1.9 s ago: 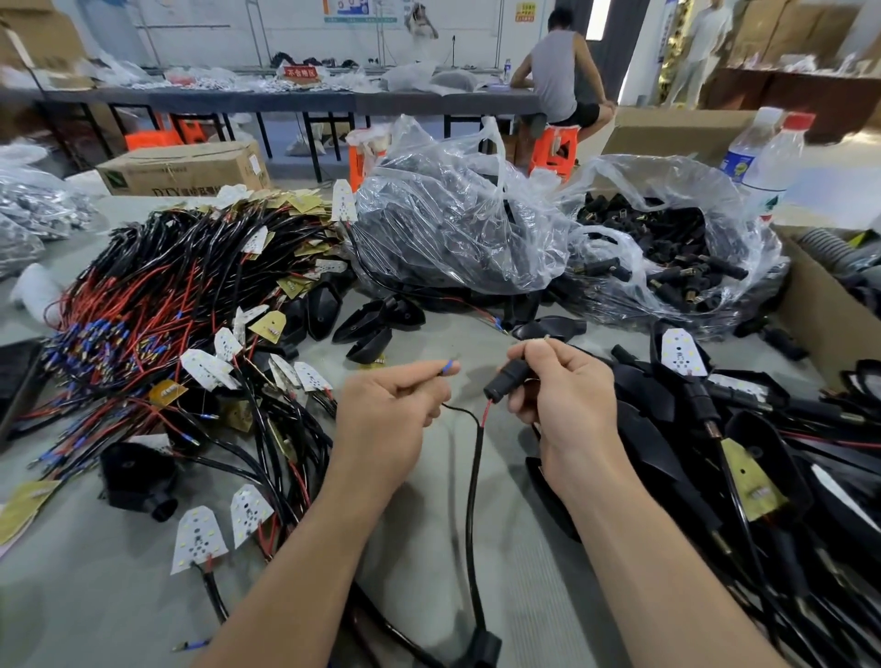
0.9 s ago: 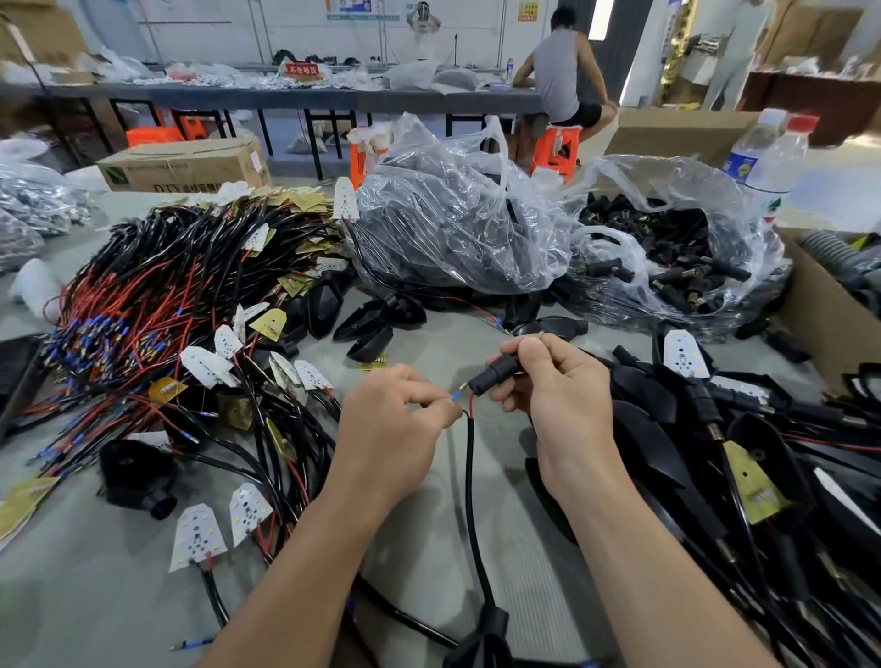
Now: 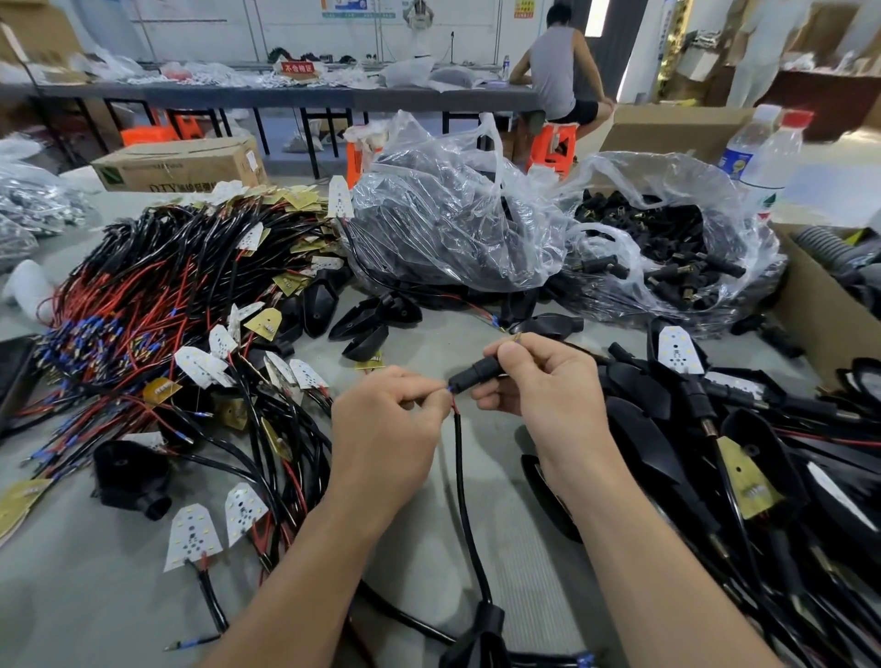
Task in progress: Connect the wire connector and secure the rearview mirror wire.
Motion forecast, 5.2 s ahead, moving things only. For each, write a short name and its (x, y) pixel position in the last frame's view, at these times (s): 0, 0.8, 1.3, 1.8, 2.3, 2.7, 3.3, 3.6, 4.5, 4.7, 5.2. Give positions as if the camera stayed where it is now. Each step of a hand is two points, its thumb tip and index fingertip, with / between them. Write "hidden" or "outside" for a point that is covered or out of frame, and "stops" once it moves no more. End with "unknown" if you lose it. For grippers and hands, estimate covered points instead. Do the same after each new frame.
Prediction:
black cylindrical connector stem: (476, 373) (496, 371) (496, 375) (504, 369) (493, 384) (494, 374) (493, 376) (477, 392) (490, 447) (445, 377) (531, 333)
black mirror housing: (478, 642) (484, 649) (473, 648) (470, 648) (467, 650) (468, 650) (453, 652) (440, 657) (447, 640) (409, 548) (439, 461)
black cable with LED board: (461, 496) (482, 504) (467, 513) (466, 512) (480, 522) (470, 512) (451, 515) (419, 518) (529, 401) (425, 418) (492, 371)
left hand: (449, 392)/(460, 380) (469, 397)/(467, 362) (481, 410)/(476, 371) (480, 407)/(481, 418) (476, 425)/(483, 431) (478, 402)/(479, 412) (471, 388)/(484, 378) (466, 381)/(502, 415) (481, 456)/(488, 492) (439, 383)/(455, 411) (476, 458)/(497, 415)
right hand: (505, 350)/(486, 359) (519, 346)/(506, 347) (519, 346)/(511, 339) (530, 338)/(523, 327) (511, 350)/(509, 333) (517, 345)/(512, 335) (514, 348)/(514, 352) (496, 359)/(509, 375) (651, 299)/(642, 309) (545, 312)/(523, 327) (547, 329)/(543, 322)

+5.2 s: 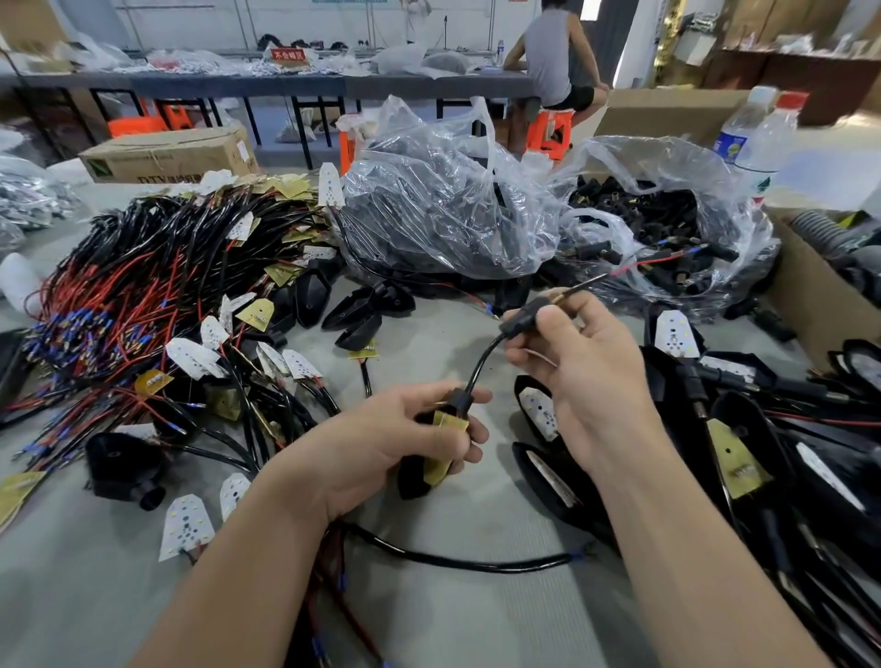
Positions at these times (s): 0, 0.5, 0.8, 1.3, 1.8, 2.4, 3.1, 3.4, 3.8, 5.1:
black cylindrical connector stem: (523, 320) (491, 360) (489, 363) (508, 345) (507, 343) (505, 358) (498, 347) (490, 355) (484, 355) (492, 337)
black mirror housing: (432, 448) (437, 417) (439, 416) (434, 370) (439, 374) (448, 392) (428, 389) (418, 374) (414, 371) (423, 344)
black cable with LED board: (485, 358) (539, 320) (547, 327) (582, 332) (575, 331) (575, 338) (572, 337) (566, 330) (561, 331) (579, 327)
left hand: (469, 444)/(490, 401) (437, 460)/(477, 412) (449, 457)/(474, 399) (442, 396)/(422, 361) (443, 378)/(435, 337) (427, 366)/(435, 386) (418, 354)/(426, 365) (411, 359)/(397, 373) (408, 357)/(392, 375) (396, 341)/(409, 331)
right hand: (539, 315)/(535, 308) (493, 360)/(483, 345) (494, 358)/(485, 352) (511, 333)/(505, 341) (511, 331)/(503, 340) (503, 350)/(498, 351) (500, 336)/(498, 334) (489, 343)/(494, 339) (482, 350)/(485, 341) (477, 350)/(481, 329)

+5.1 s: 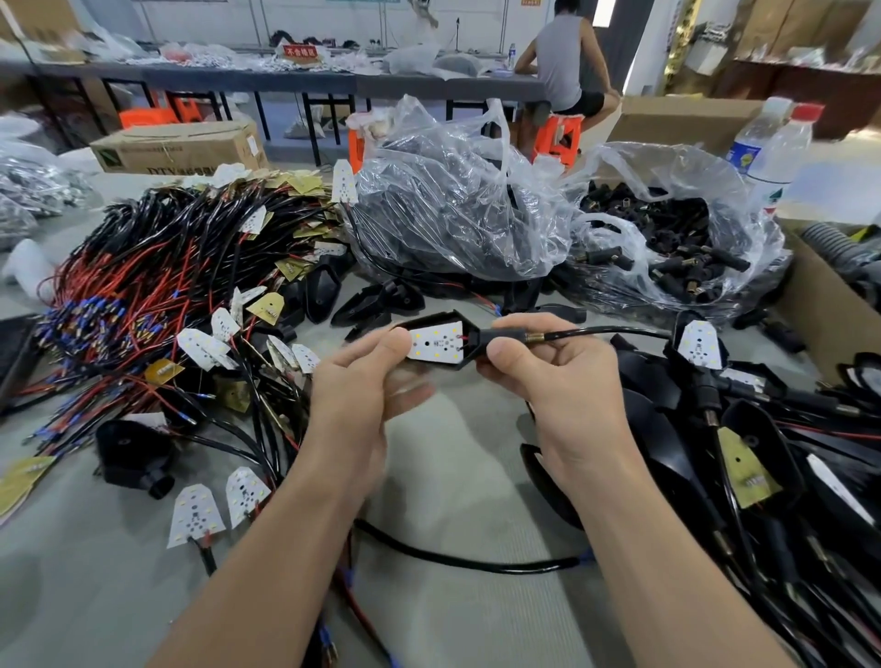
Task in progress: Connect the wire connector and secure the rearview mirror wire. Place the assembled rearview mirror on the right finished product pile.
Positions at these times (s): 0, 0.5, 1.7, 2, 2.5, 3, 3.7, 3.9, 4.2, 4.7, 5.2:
black cylindrical connector stem: (505, 337) (467, 324) hidden hidden hidden hidden hidden hidden hidden hidden hidden
black mirror housing: (435, 342) (411, 345) (660, 382) (676, 438) hidden hidden hidden hidden hidden hidden hidden
black cable with LED board: (592, 331) (580, 293) (852, 447) hidden hidden hidden hidden hidden hidden hidden hidden
assembled mirror with stem and cable: hidden hidden (570, 341) (570, 341) (570, 341) (556, 325) (432, 309) (413, 274) (573, 359) (614, 448) (614, 448)
black mirror housing: (555, 313) (555, 313) (555, 313) (555, 313) (555, 313) (555, 313) (555, 313) (555, 313) (555, 313) (533, 314) (482, 348)
left hand: (408, 338)/(422, 328) (397, 340)/(422, 330) (669, 406)/(660, 354) (718, 475)/(669, 413) (674, 438)/(633, 387) (523, 362)/(501, 330) (436, 327)/(447, 299) (421, 304)/(422, 262) (548, 394)/(537, 346) (516, 397)/(527, 369) (465, 376)/(461, 342)
right hand: (489, 350)/(494, 329) (452, 334)/(440, 322) outside/(867, 459) (819, 468)/(790, 412) (706, 347)/(694, 320) (583, 348)/(575, 348) (547, 349)/(522, 353) (567, 225)/(529, 223) (690, 293)/(691, 306) (561, 318)/(563, 328) (486, 345)/(483, 320)

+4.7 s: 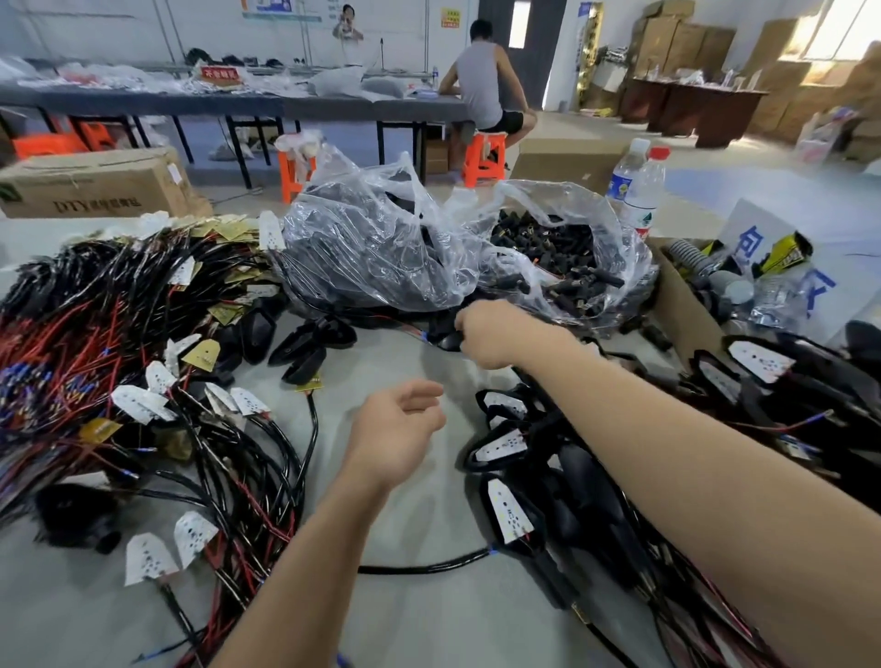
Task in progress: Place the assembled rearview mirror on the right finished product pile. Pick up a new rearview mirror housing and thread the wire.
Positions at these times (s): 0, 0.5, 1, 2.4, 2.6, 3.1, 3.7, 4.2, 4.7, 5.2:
black mirror housing: (452, 339) (409, 373) (271, 410) (259, 437) (262, 434) (340, 427) (363, 453) (364, 430) (366, 416) (342, 389)
black cable with LED board: hidden hidden hidden hidden (369, 330) (472, 351) (472, 349) (465, 365) (463, 386) (434, 429)
left hand: (438, 415)/(445, 390) (393, 402)/(388, 371) (286, 414)/(275, 374) (269, 435)/(224, 385) (272, 430)/(251, 397) (332, 385)/(328, 422) (374, 410)/(380, 413) (377, 404)/(371, 386) (389, 422)/(370, 385) (339, 374)/(348, 380)
right hand: (474, 341)/(477, 349) (411, 371)/(408, 349) (330, 401)/(330, 416) (321, 356)/(314, 401) (376, 317)/(348, 338) (408, 382)/(397, 396) (427, 386)/(421, 371) (398, 409)/(398, 398) (382, 424)/(381, 420) (356, 426)/(349, 421)

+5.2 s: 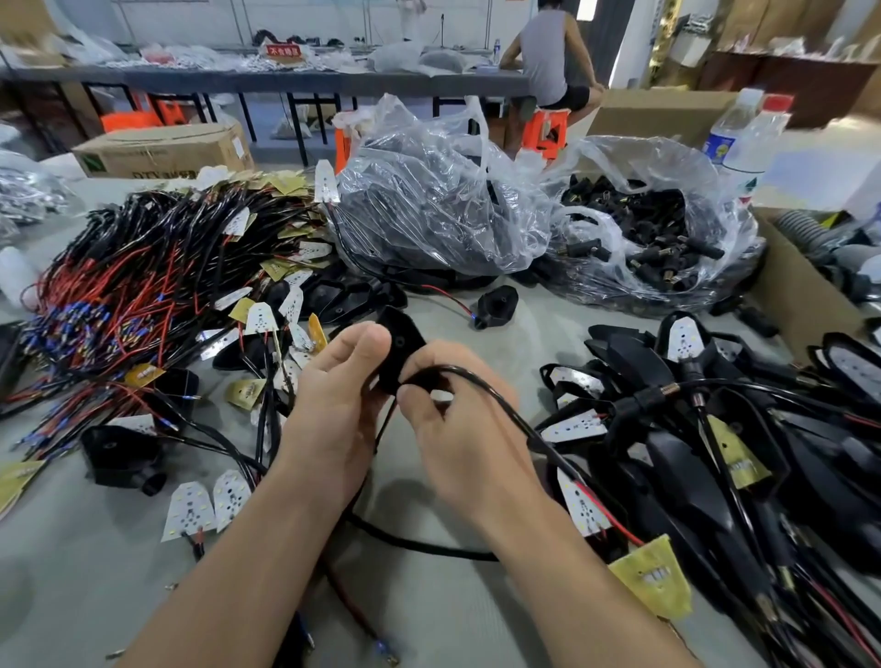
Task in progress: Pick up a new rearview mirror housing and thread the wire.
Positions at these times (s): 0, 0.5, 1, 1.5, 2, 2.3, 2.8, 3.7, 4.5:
black mirror housing: (395, 347) (452, 339) (430, 360) (460, 382) (456, 385) (447, 367) (475, 361) (501, 395) (455, 367)
black cable with LED board: (498, 399) (541, 373) (533, 374) (562, 370) (594, 358) (591, 358) (567, 381) (455, 484) (452, 506)
left hand: (393, 328)/(401, 338) (425, 377)/(442, 381) (411, 375)/(430, 337) (433, 404)/(467, 358) (436, 403)/(439, 371) (420, 394)/(437, 356) (430, 403)/(452, 373) (370, 383)/(382, 386) (479, 411)/(489, 387)
right hand: (408, 389)/(402, 383) (452, 362)/(443, 350) (422, 391)/(394, 395) (444, 360)/(436, 396) (489, 335)/(478, 357) (480, 342)/(473, 345) (448, 363)/(452, 360) (500, 344)/(502, 377) (452, 367)/(467, 305)

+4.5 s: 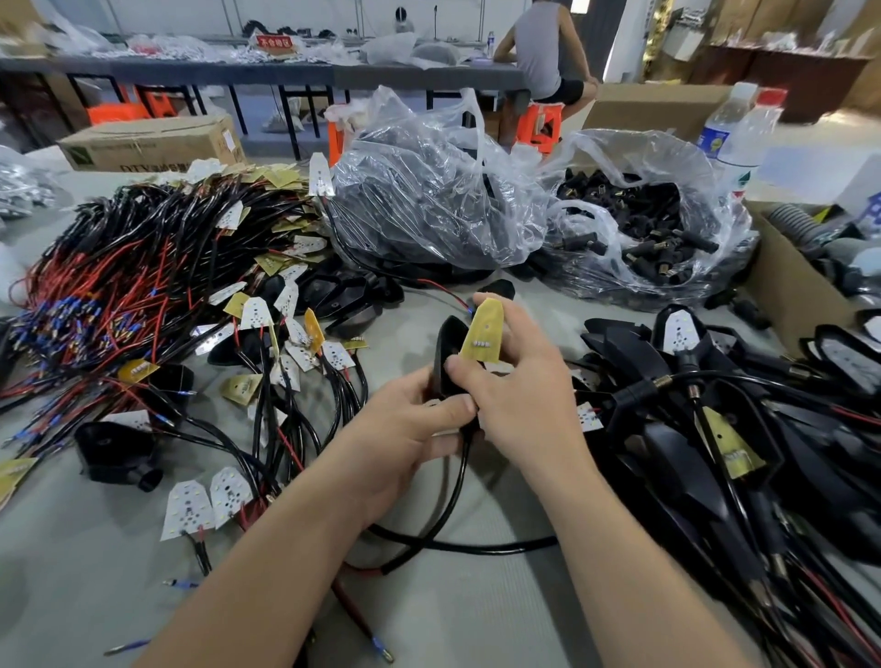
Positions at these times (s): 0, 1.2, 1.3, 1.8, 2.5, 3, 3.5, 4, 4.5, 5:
black mirror housing: (453, 361) (446, 356) (445, 354) (440, 344) (444, 370) (514, 343) (458, 383) (411, 483) (409, 551) (450, 600)
black cable with LED board: (452, 499) (436, 477) (437, 476) (440, 480) (439, 509) (453, 387) (386, 343) (401, 348) (483, 388) (528, 431)
left hand: (477, 405)/(487, 381) (472, 400)/(472, 374) (470, 397)/(471, 375) (457, 381)/(468, 333) (452, 390)/(463, 354) (448, 407)/(467, 395) (356, 330)/(336, 329) (404, 368)/(404, 346) (475, 431)/(485, 410) (466, 358)/(464, 353)
right hand: (451, 360)/(466, 299) (479, 342)/(454, 330) (485, 341)/(469, 332) (447, 370)/(449, 383) (453, 387)/(421, 342) (522, 314)/(532, 317) (463, 373)/(453, 375) (419, 414)/(423, 392) (484, 326)/(465, 331) (482, 312)/(468, 329)

